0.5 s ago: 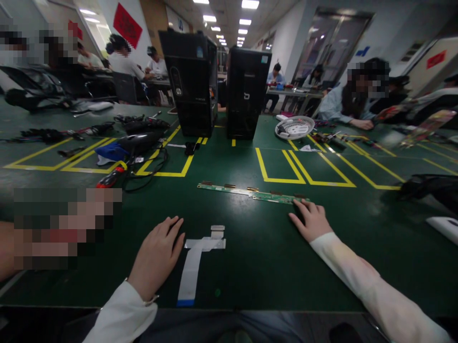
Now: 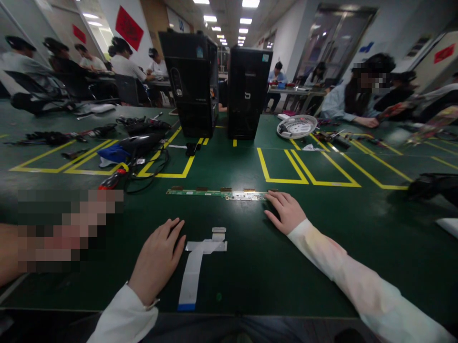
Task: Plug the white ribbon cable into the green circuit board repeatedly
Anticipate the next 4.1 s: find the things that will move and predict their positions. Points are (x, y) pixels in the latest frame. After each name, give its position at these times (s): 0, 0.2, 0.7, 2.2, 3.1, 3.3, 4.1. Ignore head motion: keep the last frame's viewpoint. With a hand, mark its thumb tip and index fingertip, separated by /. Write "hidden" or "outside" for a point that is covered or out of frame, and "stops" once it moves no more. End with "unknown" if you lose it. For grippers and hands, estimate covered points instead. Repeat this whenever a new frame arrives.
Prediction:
long green circuit board: (223, 194) (223, 194) (215, 202) (212, 205) stops
white ribbon cable: (197, 257) (197, 257) (197, 257) (216, 227) stops
left hand: (185, 238)/(183, 221) (185, 238)/(183, 222) (186, 238)/(183, 222) (241, 241)/(242, 222) (246, 240)/(244, 221) (248, 241)/(244, 221) (251, 246)/(243, 221)
right hand: (265, 211)/(264, 196) (258, 210)/(255, 197) (250, 220)/(245, 206) (251, 221)/(243, 208) stops

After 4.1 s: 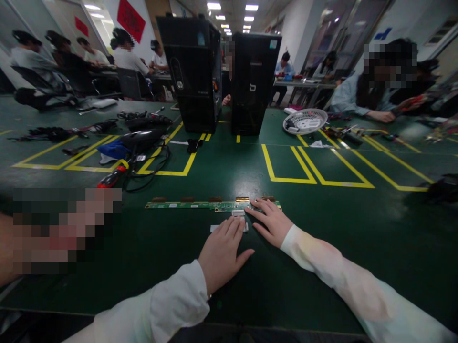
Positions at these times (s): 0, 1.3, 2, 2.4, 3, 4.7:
long green circuit board: (213, 206) (213, 205) (213, 206) (213, 205) (257, 206) (403, 205)
white ribbon cable: (215, 229) (222, 241) (222, 241) (222, 240) (254, 239) (377, 204)
left hand: (254, 250)/(246, 223) (224, 244)/(229, 224) (172, 255)/(173, 238) (171, 267)/(173, 245) (176, 258)/(179, 239) (176, 257)/(179, 237)
right hand: (255, 224)/(245, 209) (255, 224)/(246, 210) (255, 224)/(246, 209) (250, 229)/(239, 215) (281, 245)/(272, 222) (401, 217)/(409, 214)

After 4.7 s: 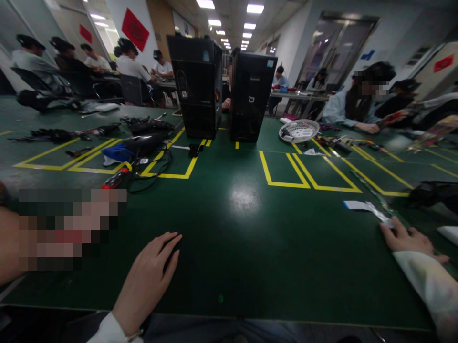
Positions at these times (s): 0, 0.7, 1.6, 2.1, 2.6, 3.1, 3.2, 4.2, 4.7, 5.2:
white ribbon cable: (364, 207) (363, 206) (364, 210) (364, 210) (365, 215) (356, 217) (334, 214) (199, 250) stops
right hand: (384, 219)/(392, 217) (383, 219)/(392, 222) (381, 222)/(379, 218) (383, 223)/(387, 220) (382, 221)/(385, 223) (372, 225)/(371, 221) (352, 223)/(347, 216) (227, 247)/(216, 236) (228, 252)/(215, 238) (318, 187)/(330, 179)

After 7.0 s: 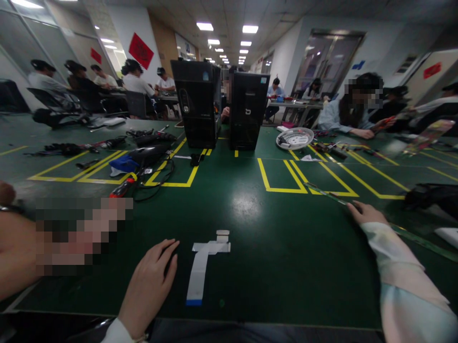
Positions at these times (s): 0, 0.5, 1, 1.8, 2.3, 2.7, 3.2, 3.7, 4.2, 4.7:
long green circuit board: (365, 213) (359, 214) (341, 214) (315, 214) (315, 215) (297, 212) (259, 210) (254, 211) (236, 212) (232, 213)
right hand: (348, 204)/(353, 203) (365, 212)/(382, 216) unknown

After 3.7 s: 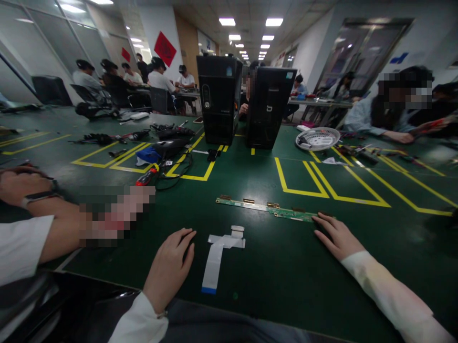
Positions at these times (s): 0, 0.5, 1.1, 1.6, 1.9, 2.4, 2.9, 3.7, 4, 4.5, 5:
long green circuit board: (272, 210) (255, 209) (250, 209) (241, 209) stops
white ribbon cable: (217, 252) (217, 252) (217, 252) (225, 248) (240, 238) (241, 230) stops
left hand: (193, 245)/(196, 232) (193, 245)/(196, 232) (197, 248)/(201, 233) (227, 258)/(237, 240) (239, 259)/(246, 237) (273, 252)/(269, 232) (275, 254)/(269, 230) stops
right hand: (316, 230)/(312, 217) (298, 233)/(295, 218) (294, 232)/(290, 217) (282, 229)/(278, 215) (279, 232)/(271, 216) (276, 228)/(269, 216) (278, 230)/(269, 217) stops

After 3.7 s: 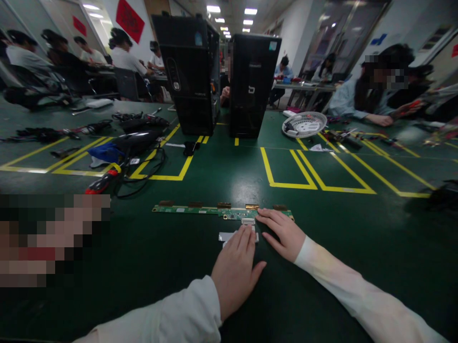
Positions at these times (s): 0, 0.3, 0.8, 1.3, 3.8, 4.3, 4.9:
white ribbon cable: (226, 238) (226, 238) (225, 238) (224, 237) (231, 249) stops
left hand: (264, 261)/(256, 233) (264, 260)/(256, 233) (265, 262)/(256, 232) (263, 264)/(257, 231) (57, 271)/(44, 263) (140, 269)/(141, 269) (157, 265)/(159, 269)

